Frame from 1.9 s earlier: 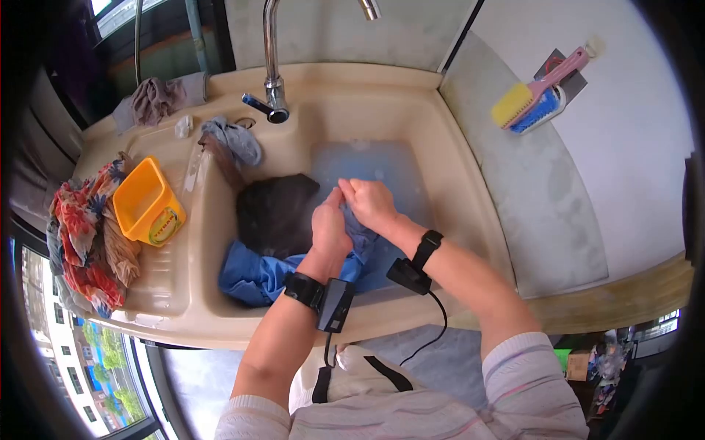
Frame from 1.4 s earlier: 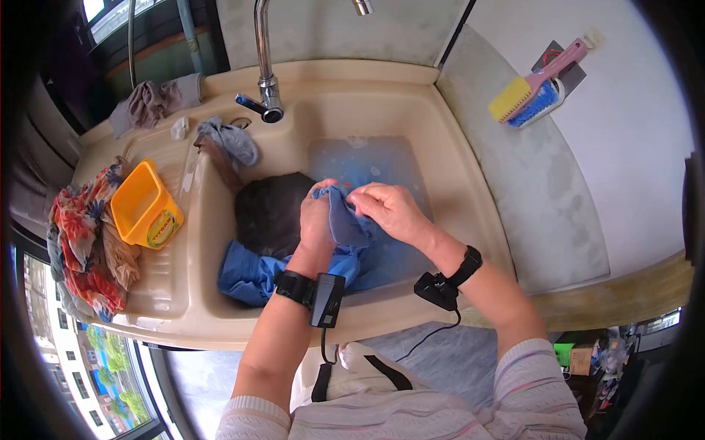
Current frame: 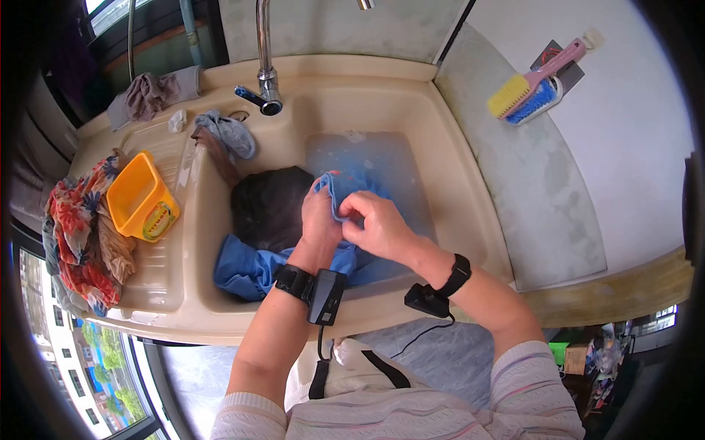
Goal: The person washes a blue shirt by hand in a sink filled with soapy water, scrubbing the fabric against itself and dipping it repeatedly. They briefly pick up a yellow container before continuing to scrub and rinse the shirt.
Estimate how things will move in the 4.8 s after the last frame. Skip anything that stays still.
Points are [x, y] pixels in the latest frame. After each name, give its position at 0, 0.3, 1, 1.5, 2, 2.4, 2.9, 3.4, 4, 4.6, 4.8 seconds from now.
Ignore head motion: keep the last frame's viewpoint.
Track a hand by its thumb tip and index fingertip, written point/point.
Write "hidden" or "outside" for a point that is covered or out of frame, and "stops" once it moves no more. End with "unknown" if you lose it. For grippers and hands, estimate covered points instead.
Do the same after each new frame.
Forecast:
blue shirt: [344, 253] [352, 215] [344, 235] [355, 240] [350, 222] [351, 223] [346, 256] [359, 232] [348, 265] [351, 253] [355, 248]
left hand: [334, 180]/[335, 173] [344, 177]/[340, 173] [320, 178]/[332, 176] [322, 183]/[338, 187] [318, 170]/[333, 183] [312, 168]/[329, 185] [327, 181]/[341, 183] [329, 176]/[345, 190] [317, 187]/[334, 187] [321, 185]/[339, 184] [327, 183]/[343, 182]
right hand: [346, 224]/[348, 213] [391, 165]/[387, 165] [337, 164]/[342, 169] [327, 178]/[334, 187] [355, 171]/[360, 180] [346, 183]/[350, 182] [324, 192]/[329, 195] [347, 179]/[352, 183] [325, 200]/[328, 196] [320, 193]/[327, 196] [334, 181]/[340, 189]

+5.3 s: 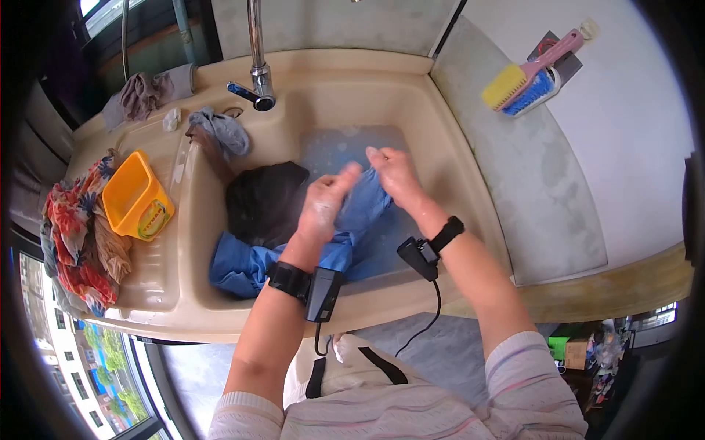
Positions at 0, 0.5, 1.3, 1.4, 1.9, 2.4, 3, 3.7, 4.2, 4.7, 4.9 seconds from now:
blue shirt: [355, 218] [343, 261] [351, 224] [354, 220] [353, 213] [348, 254] [363, 229] [343, 211] [354, 234] [355, 224] [363, 229]
left hand: [345, 166]/[347, 186] [315, 180]/[329, 181] [310, 156]/[346, 159] [320, 153]/[349, 152] [350, 174]/[353, 177] [322, 188]/[336, 183] [379, 190]/[379, 190] [327, 169]/[332, 169] [327, 184]/[336, 180] [335, 175]/[344, 180] [366, 193]/[348, 172]
right hand: [366, 151]/[375, 170] [313, 198]/[321, 199] [339, 190]/[347, 155] [349, 186]/[351, 148] [388, 147]/[384, 144] [329, 167]/[340, 177] [377, 226]/[366, 182] [395, 213]/[376, 199] [327, 185]/[337, 189] [352, 174]/[356, 181] [366, 171]/[362, 175]

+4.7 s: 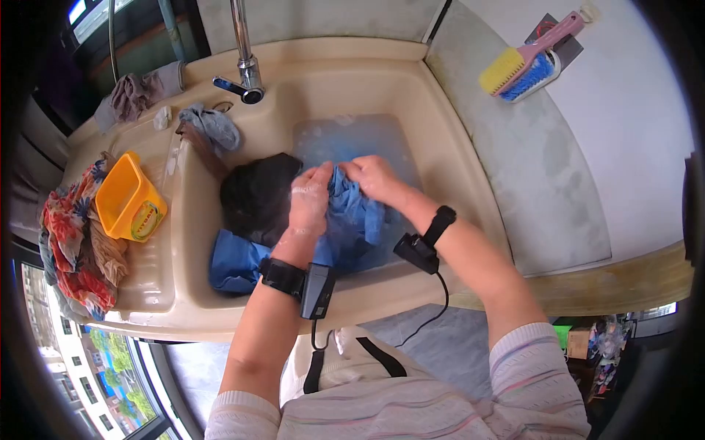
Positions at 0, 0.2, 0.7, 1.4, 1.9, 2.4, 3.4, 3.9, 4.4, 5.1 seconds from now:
blue shirt: [348, 216] [357, 221] [336, 215] [343, 247] [352, 234] [336, 236] [354, 236] [343, 213] [329, 207] [328, 182]
left hand: [326, 166]/[335, 171] [358, 184]/[339, 163] [321, 178]/[325, 166] [309, 167]/[318, 169] [317, 178]/[329, 175] [306, 174]/[313, 168] [325, 178]/[335, 176] [317, 164]/[321, 166] [349, 180]/[340, 147] [312, 138]/[315, 130]
right hand: [345, 164]/[349, 171] [357, 161]/[354, 166] [378, 211]/[368, 200] [316, 197]/[321, 187] [321, 170]/[332, 180] [316, 187]/[316, 178] [326, 171]/[335, 177] [350, 161]/[358, 175] [360, 164]/[343, 150] [365, 144]/[358, 134]

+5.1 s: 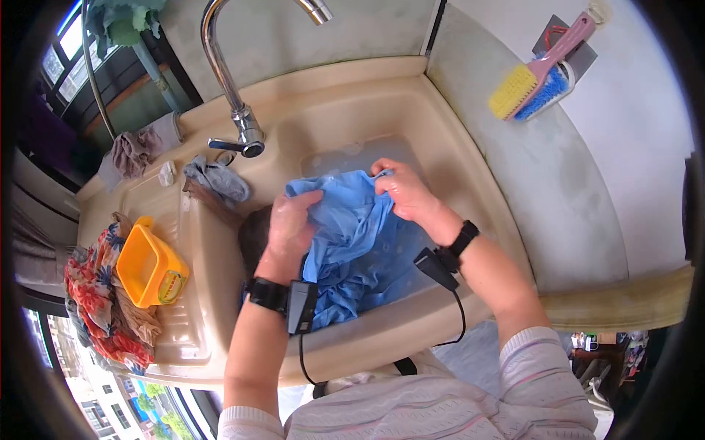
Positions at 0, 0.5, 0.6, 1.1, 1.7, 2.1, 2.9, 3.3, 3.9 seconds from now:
blue shirt: [344, 233] [370, 242] [365, 237] [367, 251] [364, 257] [359, 251] [312, 252] [316, 272] [326, 284]
left hand: [321, 192]/[323, 182] [347, 195]/[347, 193] [340, 194]/[343, 197] [352, 229]/[346, 224] [338, 228]/[337, 227] [332, 201]/[339, 201] [279, 223]/[280, 219] [272, 226]/[281, 226] [286, 234]/[290, 225]
right hand: [377, 188]/[368, 177] [347, 190]/[354, 194] [357, 185]/[364, 187] [348, 214]/[350, 207] [349, 220]/[349, 210] [338, 216]/[337, 198] [317, 210]/[312, 203] [277, 226]/[286, 223] [265, 232]/[278, 238]

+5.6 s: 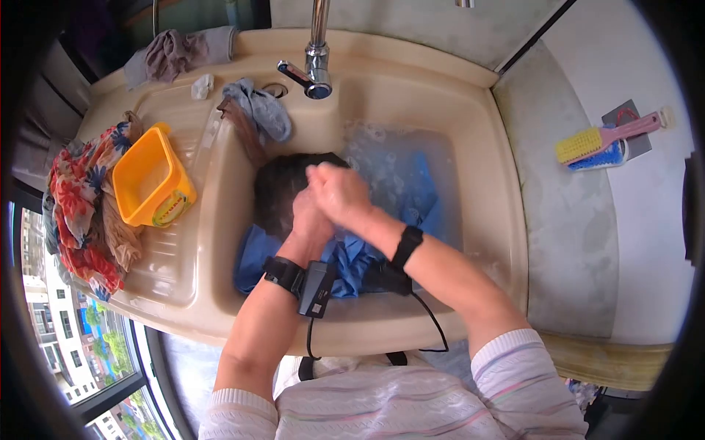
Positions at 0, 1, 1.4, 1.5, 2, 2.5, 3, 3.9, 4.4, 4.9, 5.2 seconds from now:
blue shirt: [351, 253] [348, 257] [351, 263] [353, 251] [357, 226] [358, 241] [356, 236] [373, 241] [378, 239] [362, 252] [367, 237]
left hand: [315, 173]/[330, 178] [306, 180]/[323, 173] [320, 183]/[331, 184] [318, 171]/[333, 179] [342, 172]/[342, 171] [326, 171]/[344, 172] [329, 165]/[346, 172] [367, 211]/[371, 204] [359, 196]/[368, 186] [340, 187]/[351, 187] [360, 176]/[365, 182]
right hand: [313, 169]/[325, 180] [306, 178]/[311, 180] [308, 182]/[318, 187] [324, 167]/[332, 175] [372, 148]/[370, 165] [326, 162]/[336, 173] [340, 168]/[342, 164] [441, 187]/[439, 191] [408, 214]/[399, 197] [345, 189]/[354, 188] [369, 189]/[377, 187]

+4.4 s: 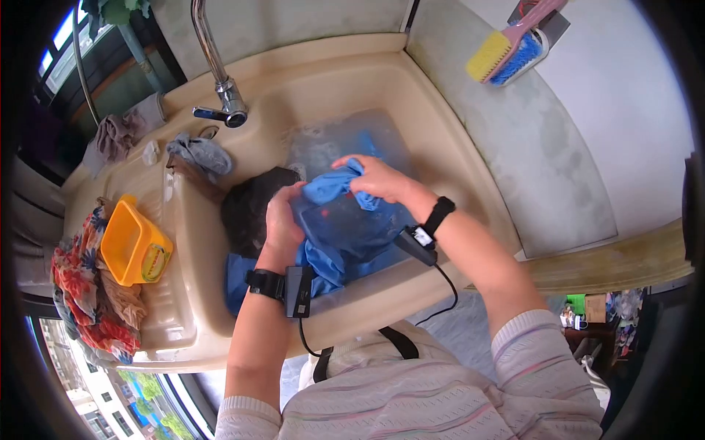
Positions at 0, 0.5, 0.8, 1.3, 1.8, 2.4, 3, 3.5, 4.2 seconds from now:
blue shirt: [333, 225] [325, 243] [324, 228] [316, 232] [321, 256] [323, 231] [311, 230] [315, 242] [321, 254]
left hand: [300, 193]/[306, 182] [287, 193]/[297, 190] [293, 175]/[302, 180] [279, 191]/[272, 180] [274, 183]/[284, 187] [310, 185]/[308, 186] [278, 195]/[283, 184] [268, 181]/[278, 182] [277, 200]/[285, 195]
right hand: [349, 192]/[338, 180] [283, 191]/[293, 188] [310, 185]/[319, 180] [333, 224]/[325, 206] [283, 216]/[286, 205] [312, 184]/[318, 179] [347, 206]/[337, 200] [290, 204]/[279, 185] [271, 201]/[282, 202]

